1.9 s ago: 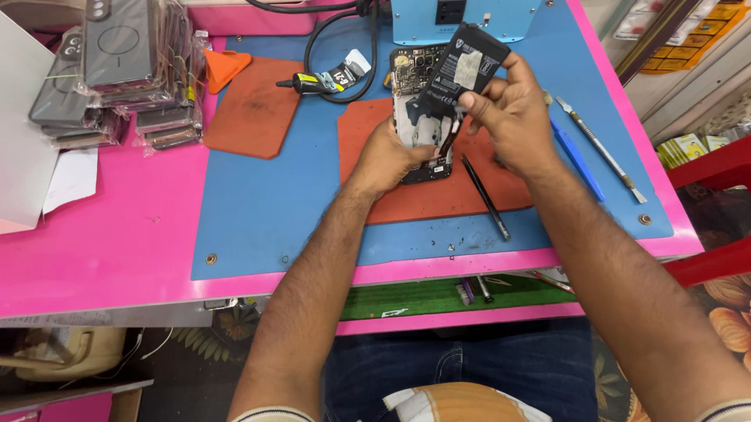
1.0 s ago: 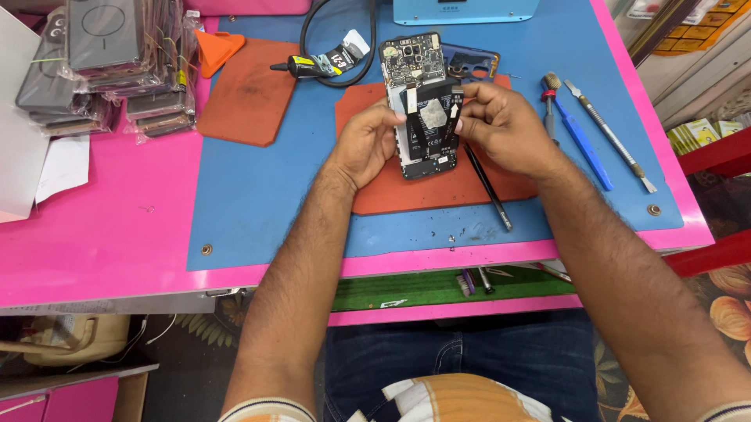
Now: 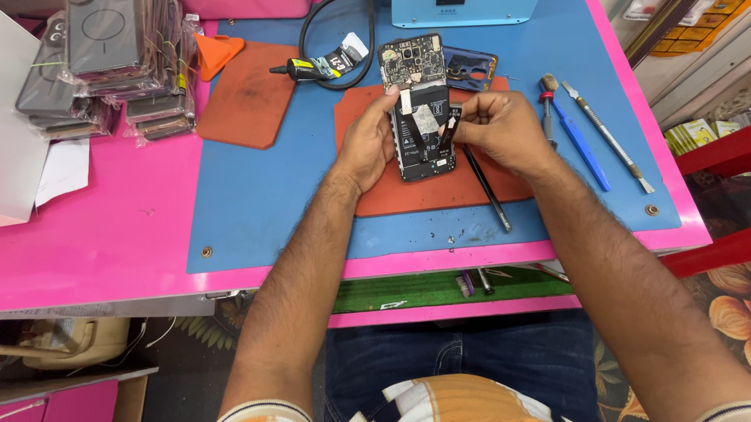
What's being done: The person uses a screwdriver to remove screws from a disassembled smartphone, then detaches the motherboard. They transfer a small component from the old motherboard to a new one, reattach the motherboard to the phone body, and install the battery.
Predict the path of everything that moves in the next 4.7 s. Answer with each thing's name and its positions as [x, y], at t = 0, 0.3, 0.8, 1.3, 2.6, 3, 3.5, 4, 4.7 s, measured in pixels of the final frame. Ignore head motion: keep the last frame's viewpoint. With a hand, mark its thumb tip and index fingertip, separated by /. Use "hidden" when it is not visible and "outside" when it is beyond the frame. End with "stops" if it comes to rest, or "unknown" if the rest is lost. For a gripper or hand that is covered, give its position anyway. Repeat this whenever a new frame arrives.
left hand: [391, 88]/[420, 93] [390, 90]/[420, 96] [418, 119]/[424, 94] [418, 123]/[425, 96] [412, 104]/[420, 88] stops
right hand: [450, 130]/[453, 122] [449, 127]/[453, 103] [452, 125]/[449, 100] [449, 129]/[445, 101] [423, 91]/[420, 78] [426, 93]/[422, 78] [426, 98]/[425, 86] [426, 113]/[424, 92] [423, 120]/[422, 88]

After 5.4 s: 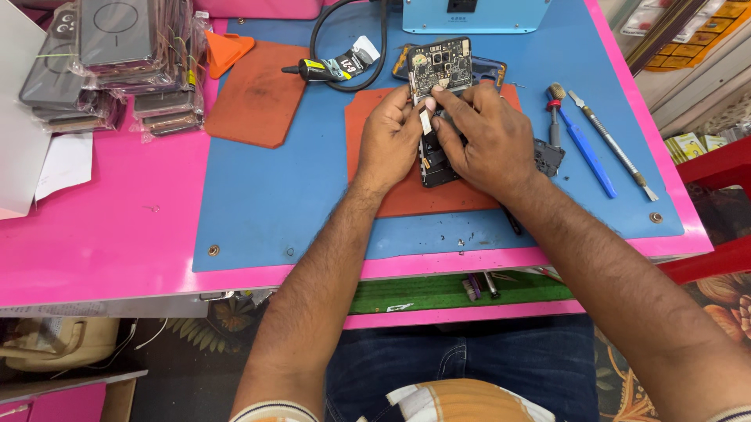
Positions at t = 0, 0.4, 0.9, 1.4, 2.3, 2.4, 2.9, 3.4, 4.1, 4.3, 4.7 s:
black phone battery: [433, 142] [434, 142] [438, 129] [441, 130] [445, 133] stops
left hand: [430, 101]/[437, 90] [427, 105]/[435, 88] [413, 102]/[424, 91] [427, 101]/[432, 88] [437, 118]/[437, 89] [437, 119]/[438, 88] [437, 118]/[437, 89] [437, 113]/[437, 80] [440, 100]/[444, 78] stops
right hand: [436, 122]/[437, 90] [437, 120]/[437, 90] [498, 96]/[498, 58] [461, 101]/[462, 75] [467, 82]/[461, 80] [467, 82]/[462, 80] [467, 85]/[464, 80] [465, 107]/[470, 78] [466, 109]/[471, 80] stops

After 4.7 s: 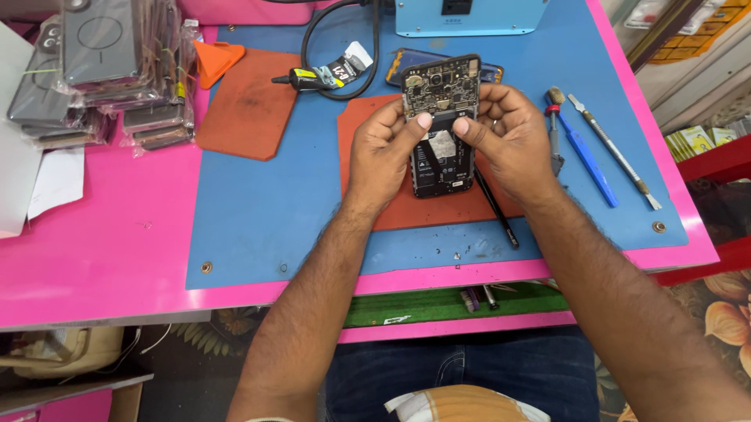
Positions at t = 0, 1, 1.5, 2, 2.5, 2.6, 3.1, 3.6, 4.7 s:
opened smartphone body with motherboard: [441, 124] [440, 126] [439, 126] [440, 126] [440, 126] [436, 131] [394, 159] [403, 172] [407, 169]
black phone battery: [441, 148] [441, 148] [441, 148] [442, 148] [437, 145] [431, 149] [380, 167] [400, 177] [414, 163]
black tweezers: [494, 205] [494, 205] [494, 205] [494, 205] [494, 205] [494, 205] [494, 205] [494, 205] [555, 150]
left hand: [427, 110]/[436, 93] [433, 110]/[438, 85] [428, 104]/[438, 91] [427, 103]/[434, 91] [425, 114]/[439, 111] [419, 113]/[437, 112] [406, 121]/[395, 131] [428, 140]/[421, 138] [433, 195]/[433, 141]
right hand: [460, 122]/[466, 94] [458, 124]/[465, 93] [457, 125]/[465, 94] [458, 126]/[465, 93] [467, 110]/[469, 94] [490, 92]/[483, 87] [553, 63]/[538, 70] [510, 81]/[511, 80] [540, 126]/[537, 109]

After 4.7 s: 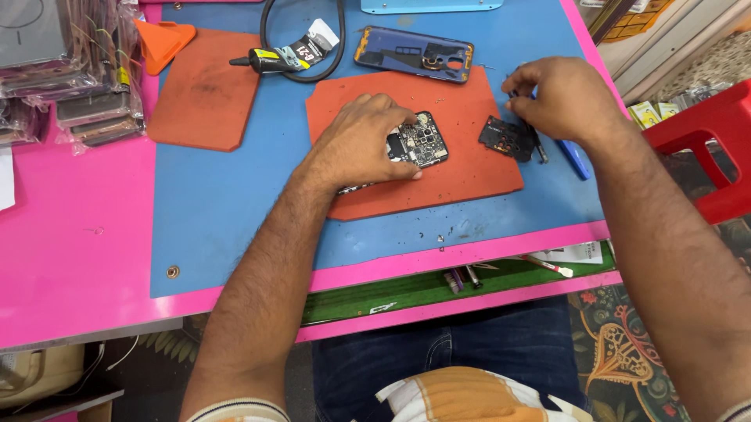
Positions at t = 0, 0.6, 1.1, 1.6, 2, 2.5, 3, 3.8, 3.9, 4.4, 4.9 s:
opened smartphone body with motherboard: [385, 152] [382, 151] [416, 114] [406, 119] [404, 120] [401, 116] [393, 108] [397, 108] stops
black phone battery: [392, 147] [382, 148] [410, 123] [408, 139] [406, 140] [404, 137] [398, 128] [402, 129] stops
left hand: [413, 178]/[410, 123] [390, 180]/[393, 119] [434, 139]/[388, 51] [409, 77]/[411, 70] [412, 66]/[416, 57] [407, 56]/[413, 51] [387, 58]/[389, 52] [391, 66]/[394, 62] [394, 68]/[398, 63] [395, 71]/[402, 66] [398, 73]/[405, 65]
right hand: [515, 106]/[511, 88] [455, 142]/[460, 128] [440, 113]/[435, 87] [452, 86]/[443, 70] [449, 83]/[443, 71] [448, 97]/[437, 87] [443, 134]/[436, 118] [441, 118]/[447, 113] [440, 114]/[447, 109] [440, 98]/[447, 94] [441, 90]/[449, 86]

